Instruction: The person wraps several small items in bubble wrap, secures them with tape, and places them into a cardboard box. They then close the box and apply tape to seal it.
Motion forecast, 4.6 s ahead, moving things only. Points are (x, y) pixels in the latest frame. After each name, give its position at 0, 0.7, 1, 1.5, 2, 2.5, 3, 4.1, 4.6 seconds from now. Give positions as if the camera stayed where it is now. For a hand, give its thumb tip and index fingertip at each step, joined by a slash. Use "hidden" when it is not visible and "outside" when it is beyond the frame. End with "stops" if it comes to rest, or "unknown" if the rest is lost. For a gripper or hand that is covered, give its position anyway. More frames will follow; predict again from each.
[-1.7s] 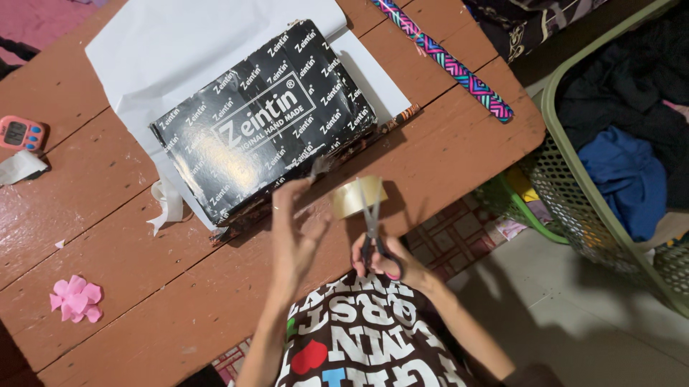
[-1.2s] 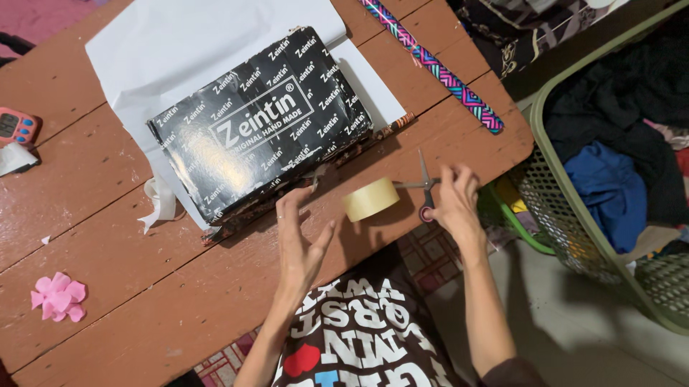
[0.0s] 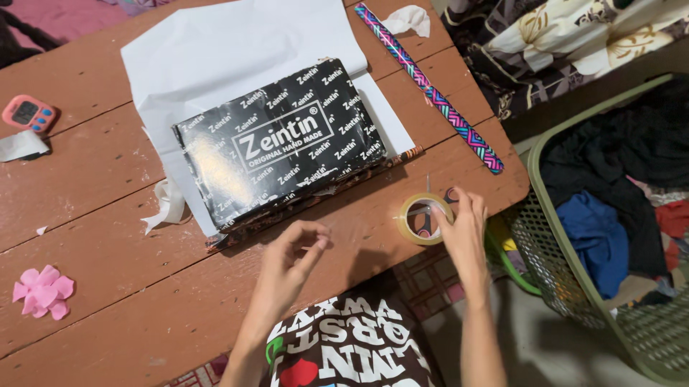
strip of clear tape: (339, 236) (323, 249) (324, 253) (334, 265) (334, 211) (317, 204) stops
left hand: (324, 242)/(327, 233) (309, 244)/(300, 248) (309, 244)/(303, 243) (298, 222)/(256, 194) (300, 209)/(283, 183) (299, 204)/(282, 184) (298, 201)/(280, 184) (311, 198)/(279, 181) (313, 197)/(279, 181)
right hand: (435, 208)/(457, 187) (336, 261)/(341, 256) (333, 266)/(340, 262) (349, 265)/(353, 264) (344, 210)/(349, 216) (324, 204)/(327, 214) (325, 202)/(329, 211) (326, 199)/(333, 215) (326, 205)/(327, 212)

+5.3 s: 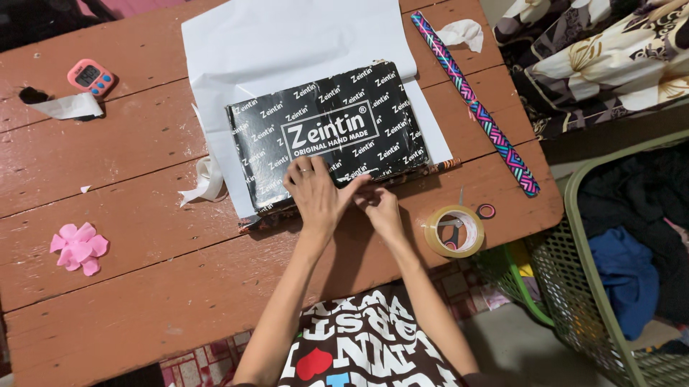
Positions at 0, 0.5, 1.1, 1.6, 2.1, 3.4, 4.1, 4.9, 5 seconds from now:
white-backed wrapping paper sheet: (309, 73) (306, 71) (307, 71) (304, 72) (306, 70) (282, 74) (276, 75) (274, 68) (268, 68)
left hand: (368, 178)/(320, 167) (351, 191)/(321, 160) (346, 184)/(324, 166) (340, 184)/(325, 167) (334, 188)/(324, 165) (335, 184)/(318, 167) (325, 184)/(311, 169) (296, 238)/(297, 221) (294, 238)/(291, 222)
right hand: (358, 199)/(359, 193) (353, 192)/(356, 184) (358, 189)/(361, 183) (357, 181)/(371, 181) (364, 184)/(371, 184) (353, 177)/(350, 164) (348, 180)/(349, 167) (373, 204)/(367, 197) (377, 202)/(373, 193)

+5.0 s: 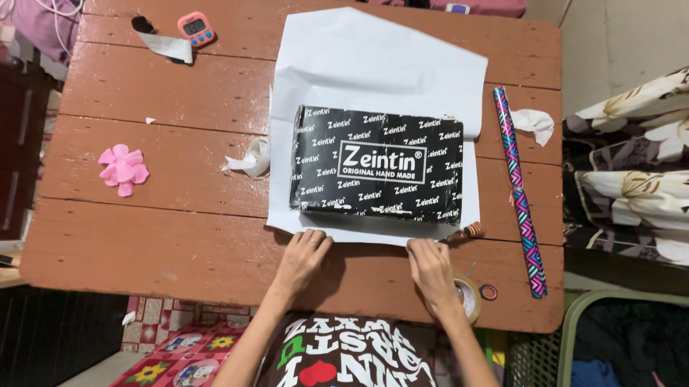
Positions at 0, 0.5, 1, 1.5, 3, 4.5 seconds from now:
black Zeintin box: (379, 163) (384, 176) (362, 170) (388, 169) (384, 180) (391, 166)
white-backed wrapping paper sheet: (377, 103) (380, 95) (380, 95) (380, 95) (380, 95) (402, 90)
left hand: (323, 253)/(327, 238) (291, 184)/(289, 183) (271, 183)/(280, 185) (287, 206)/(274, 195) (307, 164)/(304, 153) (264, 96)/(271, 84)
right hand: (411, 253)/(412, 244) (449, 206)/(472, 193) (433, 188)/(437, 179) (449, 190)/(451, 185) (452, 167)/(455, 155) (525, 101)/(524, 83)

